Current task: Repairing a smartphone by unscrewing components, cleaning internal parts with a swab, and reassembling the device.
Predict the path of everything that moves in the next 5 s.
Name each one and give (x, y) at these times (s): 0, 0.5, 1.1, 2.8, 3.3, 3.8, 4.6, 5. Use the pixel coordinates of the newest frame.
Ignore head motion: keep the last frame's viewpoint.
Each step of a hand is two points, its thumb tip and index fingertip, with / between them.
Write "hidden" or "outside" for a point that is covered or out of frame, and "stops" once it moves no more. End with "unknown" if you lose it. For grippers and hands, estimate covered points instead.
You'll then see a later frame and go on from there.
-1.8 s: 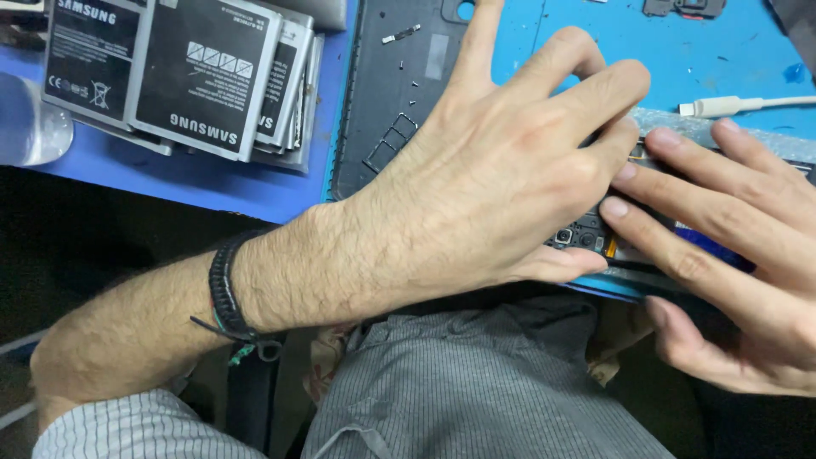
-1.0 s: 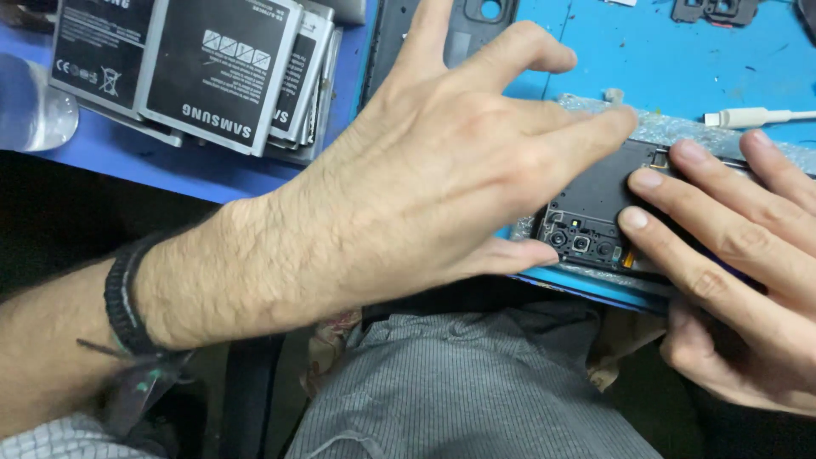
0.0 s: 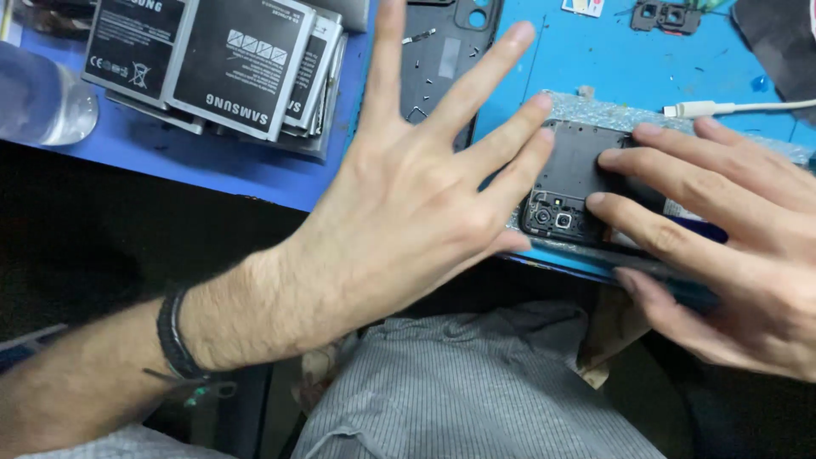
dark precision screwdriver: hidden hidden outside hidden hidden hidden (714, 169) (715, 168)
left hand: (533, 242)/(546, 139) (516, 209)/(539, 172) (554, 279)/(579, 135) (351, 111)/(363, 132) (386, 58)/(378, 112) (514, 107)/(499, 146) (582, 175)/(570, 180) (582, 173)/(571, 176)
right hand: (625, 274)/(596, 203) (643, 259)/(581, 191) (622, 273)/(585, 190) unknown

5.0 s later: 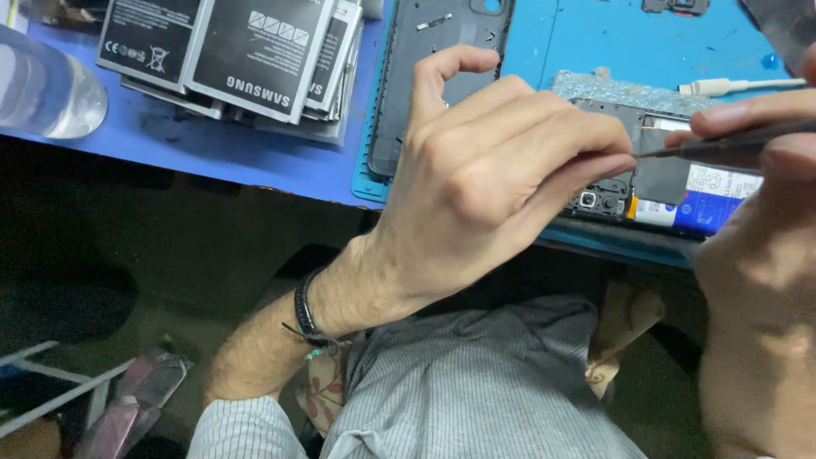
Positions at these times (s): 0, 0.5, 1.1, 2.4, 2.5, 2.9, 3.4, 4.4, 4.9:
dark precision screwdriver: (739, 144) (732, 147) (710, 182) (704, 171) (699, 172) (694, 143) (705, 180) (696, 161) (703, 157)
left hand: (626, 144)/(613, 149) (624, 145)/(609, 150) (588, 191)/(581, 184) (607, 231)/(607, 24) (613, 228)/(601, 16) (617, 226)/(623, 29) (615, 224)/(620, 74) (611, 228)/(612, 74) (578, 200)/(601, 16)
right hand: (803, 166)/(758, 138) (804, 144)/(769, 132) (722, 155)/(702, 145) (670, 168)/(641, 150) (645, 184)/(642, 163) (639, 181)/(637, 145) (627, 174)/(646, 162) (641, 148)/(658, 149) (612, 156)/(715, 122)

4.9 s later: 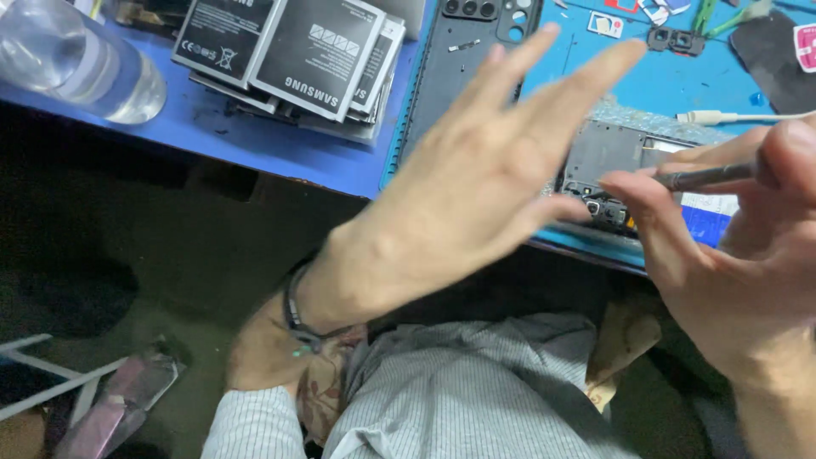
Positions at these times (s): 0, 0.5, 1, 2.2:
dark precision screwdriver: (691, 179) (748, 208) (775, 201) (745, 174)
left hand: (581, 213)/(606, 53) (430, 47)/(427, 94) (482, 25)/(474, 56) (652, 149)/(636, 158)
right hand: (612, 175)/(701, 148) (807, 204)/(763, 192) outside/(783, 182) (723, 150)/(696, 185)

